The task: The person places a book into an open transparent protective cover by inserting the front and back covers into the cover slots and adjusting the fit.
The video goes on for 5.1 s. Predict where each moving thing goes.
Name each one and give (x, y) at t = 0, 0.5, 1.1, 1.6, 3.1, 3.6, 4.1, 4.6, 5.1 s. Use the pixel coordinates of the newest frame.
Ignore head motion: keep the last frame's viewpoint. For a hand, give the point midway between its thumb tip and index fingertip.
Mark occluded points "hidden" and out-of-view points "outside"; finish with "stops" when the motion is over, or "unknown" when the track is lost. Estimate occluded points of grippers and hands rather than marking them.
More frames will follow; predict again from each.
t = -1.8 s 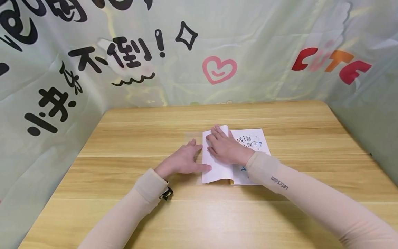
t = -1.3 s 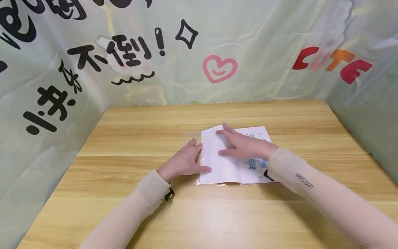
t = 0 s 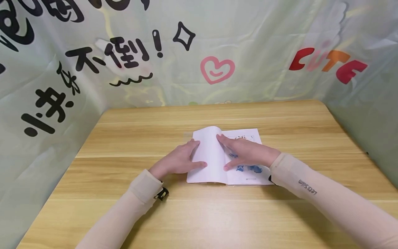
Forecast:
transparent plastic book cover: (188, 138) (189, 154) (193, 157) (197, 158) (223, 156) hidden hidden hidden hidden
left hand: (205, 153) (197, 158) stops
right hand: (224, 152) (225, 152) (223, 153) (220, 156) (217, 161) (231, 145) (244, 138) (249, 139) (249, 135)

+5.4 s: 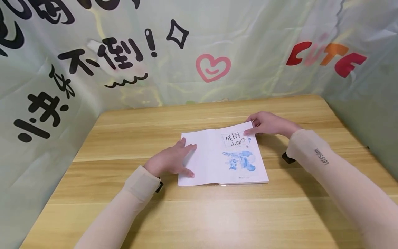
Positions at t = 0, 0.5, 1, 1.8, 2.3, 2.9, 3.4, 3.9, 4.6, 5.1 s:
paperback book with yellow cover: (219, 156) (219, 156) (220, 153) (222, 151) (222, 149) (221, 148) (216, 149) (213, 149) (205, 153) (204, 155)
right hand: (248, 129) (251, 130) (253, 130) (252, 127) (245, 124) (234, 123) (225, 123) (220, 125) (205, 131) (200, 135)

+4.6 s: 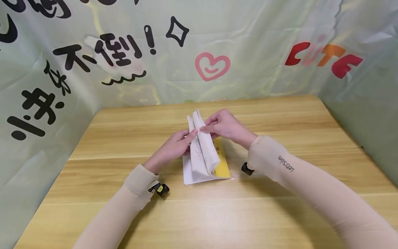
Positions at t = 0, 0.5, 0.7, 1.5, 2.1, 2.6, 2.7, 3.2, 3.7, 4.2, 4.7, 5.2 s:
left hand: (202, 133) (200, 136) (200, 136) (195, 137) (194, 138) (194, 140) (193, 142) (190, 143) (186, 143) (182, 142) (178, 142) (195, 128)
right hand: (205, 130) (200, 133) (199, 134) (197, 136) (196, 137) (195, 135) (196, 135) (203, 130) (215, 125) (222, 124) (223, 125) (223, 127)

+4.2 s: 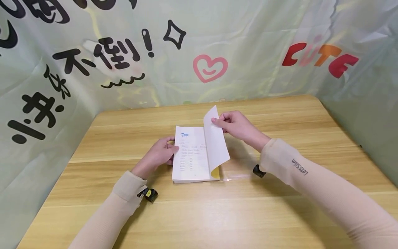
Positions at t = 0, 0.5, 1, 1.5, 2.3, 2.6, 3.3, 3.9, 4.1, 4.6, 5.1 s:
left hand: (181, 144) (177, 143) (193, 129) (215, 135) unknown
right hand: (220, 125) (221, 126) (221, 128) (220, 132) (227, 142) (235, 147) (238, 148) (238, 148) (238, 148) (235, 151) (236, 152)

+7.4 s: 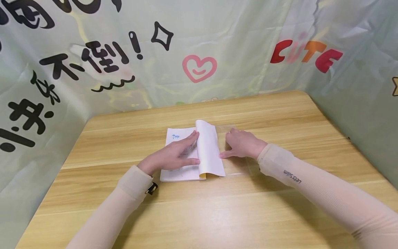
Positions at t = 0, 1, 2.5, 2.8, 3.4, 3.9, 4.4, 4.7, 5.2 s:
paperback book with yellow cover: (195, 152) (195, 153) (196, 153) (198, 153) (199, 153) (201, 153) stops
right hand: (229, 153) (229, 151) (227, 147) (227, 148) (227, 146) stops

